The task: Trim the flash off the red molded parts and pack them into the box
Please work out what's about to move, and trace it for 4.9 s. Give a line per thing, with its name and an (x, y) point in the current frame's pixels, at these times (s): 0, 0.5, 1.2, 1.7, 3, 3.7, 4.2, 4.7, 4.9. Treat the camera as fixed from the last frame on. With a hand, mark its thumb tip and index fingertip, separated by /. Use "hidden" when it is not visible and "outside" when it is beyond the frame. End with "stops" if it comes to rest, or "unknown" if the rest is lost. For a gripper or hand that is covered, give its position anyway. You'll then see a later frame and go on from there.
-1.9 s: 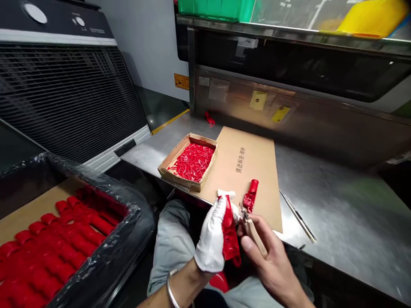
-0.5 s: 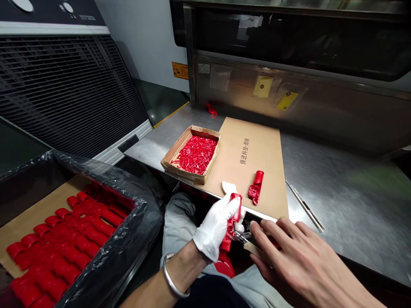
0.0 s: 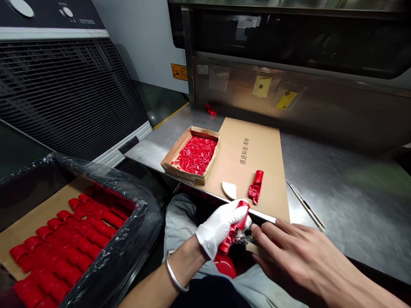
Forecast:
red molded plastic part: (232, 229) (230, 225) (231, 222) (229, 224) (195, 206) (194, 212) (194, 211) (188, 214) (183, 215)
beige-handled flush cutters: (252, 244) (250, 238) (250, 236) (246, 232) (212, 214) (211, 221) (211, 217) (208, 160) (210, 159)
left hand: (250, 207)/(246, 214) (242, 196)/(235, 206) (239, 194)/(238, 204) (242, 197)/(236, 207) (202, 181)/(204, 184) (202, 185)/(204, 191) (202, 186)/(207, 188) (190, 184)/(200, 182) (185, 184)/(196, 180)
right hand: (261, 248)/(252, 234) (254, 238)/(257, 236) (253, 243)/(260, 241) (248, 232)/(254, 234) (212, 218)/(220, 216) (214, 223)/(220, 222) (214, 220)/(217, 215) (209, 162)/(215, 158) (213, 159)/(212, 151)

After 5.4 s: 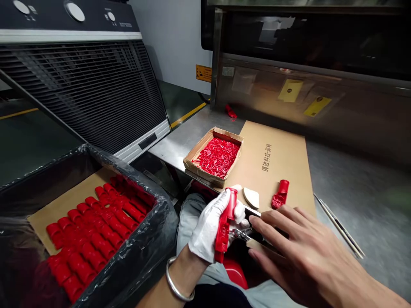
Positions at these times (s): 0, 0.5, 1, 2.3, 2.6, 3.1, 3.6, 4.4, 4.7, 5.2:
red molded plastic part: (225, 226) (232, 229) (230, 226) (231, 225) (232, 223) (232, 227) (233, 225) (235, 228) (236, 229) (232, 225)
beige-handled flush cutters: (252, 241) (254, 247) (250, 244) (250, 241) (251, 241) (251, 242) (252, 241) (250, 246) (251, 246) (263, 249)
left hand: (229, 191)/(241, 190) (240, 194)/(246, 203) (240, 196)/(246, 200) (241, 192)/(247, 199) (241, 192)/(244, 203) (245, 197)/(253, 204) (242, 194)/(250, 204) (247, 198)/(253, 208) (250, 199)/(253, 211) (241, 193)/(256, 200)
right hand: (256, 247)/(249, 225) (259, 248)/(256, 234) (253, 244)/(258, 241) (251, 242)/(257, 238) (251, 240)/(258, 238) (251, 245)/(258, 242) (253, 242)/(257, 237) (249, 250)/(258, 241) (251, 246)/(261, 244) (268, 252)/(268, 238)

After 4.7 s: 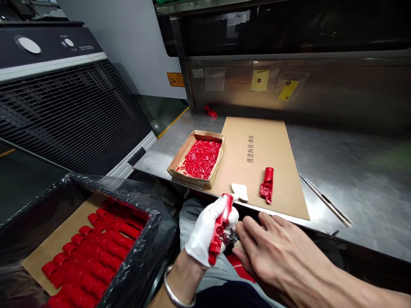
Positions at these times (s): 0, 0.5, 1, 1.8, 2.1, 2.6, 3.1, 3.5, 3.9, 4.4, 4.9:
red molded plastic part: (219, 229) (215, 226) (215, 230) (215, 230) (215, 231) (217, 232) (218, 231) (220, 231) (219, 232) (217, 231) (228, 237)
beige-handled flush cutters: (236, 242) (242, 244) (262, 249) (263, 258) (260, 260) (258, 258) (252, 256) (251, 255) (251, 255) (264, 248) (255, 236)
left hand: (229, 196)/(234, 207) (220, 192)/(234, 196) (216, 190)/(237, 190) (220, 191)/(236, 193) (220, 191)/(236, 193) (217, 191)/(236, 188) (218, 191)/(228, 186) (222, 193)/(229, 186) (219, 194)/(231, 187) (213, 193)/(230, 188) (221, 201)/(227, 190)
right hand: (236, 243)/(245, 238) (245, 246)/(248, 231) (266, 256)/(261, 230) (268, 260)/(260, 234) (265, 262)/(256, 235) (264, 260)/(256, 239) (256, 259)/(253, 235) (259, 256)/(254, 236) (257, 255)/(252, 236) (247, 254)/(250, 245) (235, 256)/(242, 243)

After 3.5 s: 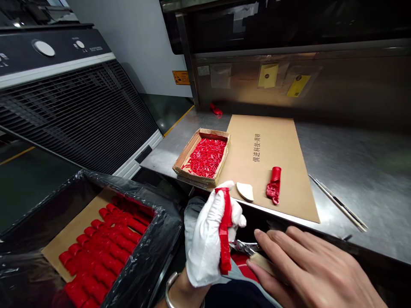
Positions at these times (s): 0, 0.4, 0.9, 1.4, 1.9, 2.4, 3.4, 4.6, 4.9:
red molded plastic part: (225, 230) (224, 231) (221, 231) (233, 237) (240, 240) (244, 245) (221, 234) (238, 238) (239, 229)
beige-handled flush cutters: (257, 257) (257, 256) (270, 249) (262, 236) (267, 235) (271, 234) (280, 251) (303, 177) (305, 184)
slim metal trimming knife: (337, 203) (337, 203) (337, 203) (337, 203) (337, 203) (337, 203) (337, 203) (337, 203) (347, 197)
left hand: (227, 192)/(234, 185) (224, 193)/(236, 186) (217, 192)/(235, 188) (226, 200)/(232, 190) (235, 202)/(247, 198) (236, 205)/(245, 203) (227, 194)/(224, 197) (239, 212)/(242, 209) (241, 212)/(236, 204)
right hand: (265, 258)/(259, 238) (263, 257)/(258, 237) (253, 255)/(255, 246) (239, 257)/(247, 243) (242, 256)/(251, 245) (242, 245)/(252, 246) (263, 261)/(251, 256) (295, 176)/(303, 174) (319, 180)/(328, 177)

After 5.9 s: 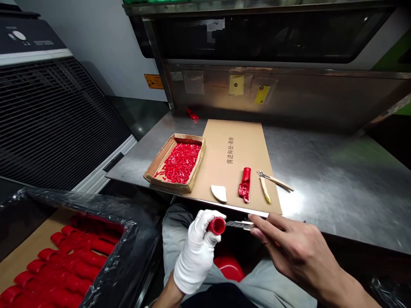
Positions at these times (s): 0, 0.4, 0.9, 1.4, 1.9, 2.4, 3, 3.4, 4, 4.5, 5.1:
red molded plastic part: (216, 227) (216, 224) (211, 220) (229, 235) (219, 226) (216, 223) (215, 219) (213, 219) (218, 239) (215, 166) (208, 177)
red molded plastic part: (245, 185) (245, 185) (245, 185) (245, 185) (245, 185) (245, 185) (245, 185) (245, 185) (245, 185) (250, 189) (227, 216)
slim metal trimming knife: (247, 225) (246, 224) (240, 231) (246, 225) (256, 224) (252, 225) (246, 222) (258, 220) (243, 206) (262, 166) (261, 211)
left hand: (216, 230)/(223, 219) (217, 227)/(223, 216) (221, 222)/(215, 213) (232, 241)/(231, 223) (225, 229)/(219, 221) (225, 225)/(218, 220) (222, 219)/(213, 213) (214, 220)/(211, 220) (223, 241)/(225, 231) (219, 170)/(216, 169) (230, 219)/(231, 211)
right hand: (261, 231)/(251, 217) (258, 231)/(250, 217) (251, 237)/(245, 235) (245, 233)/(248, 240) (253, 227)/(252, 225) (253, 230)/(247, 221) (247, 228)/(243, 226) (239, 223)/(242, 244) (235, 210)/(238, 223) (245, 172)/(250, 178) (267, 212)/(260, 209)

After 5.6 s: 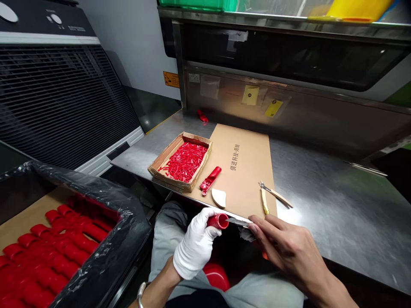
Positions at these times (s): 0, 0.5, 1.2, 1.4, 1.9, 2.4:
red molded plastic part: (218, 222) (215, 219) (211, 212) (217, 221) (221, 229) (217, 224)
slim metal trimming knife: (244, 222) (242, 226) (266, 216) (249, 221) (245, 225) (243, 226)
left hand: (219, 224)/(221, 216) (221, 223)/(217, 213) (212, 218)/(212, 204) (221, 225)/(218, 212) (220, 230)/(226, 231) (222, 228)/(220, 218)
right hand: (256, 229)/(250, 225) (251, 232)/(249, 235) (252, 213)/(258, 227) (255, 225)/(249, 221) (254, 227)/(249, 225) (253, 231)/(247, 229)

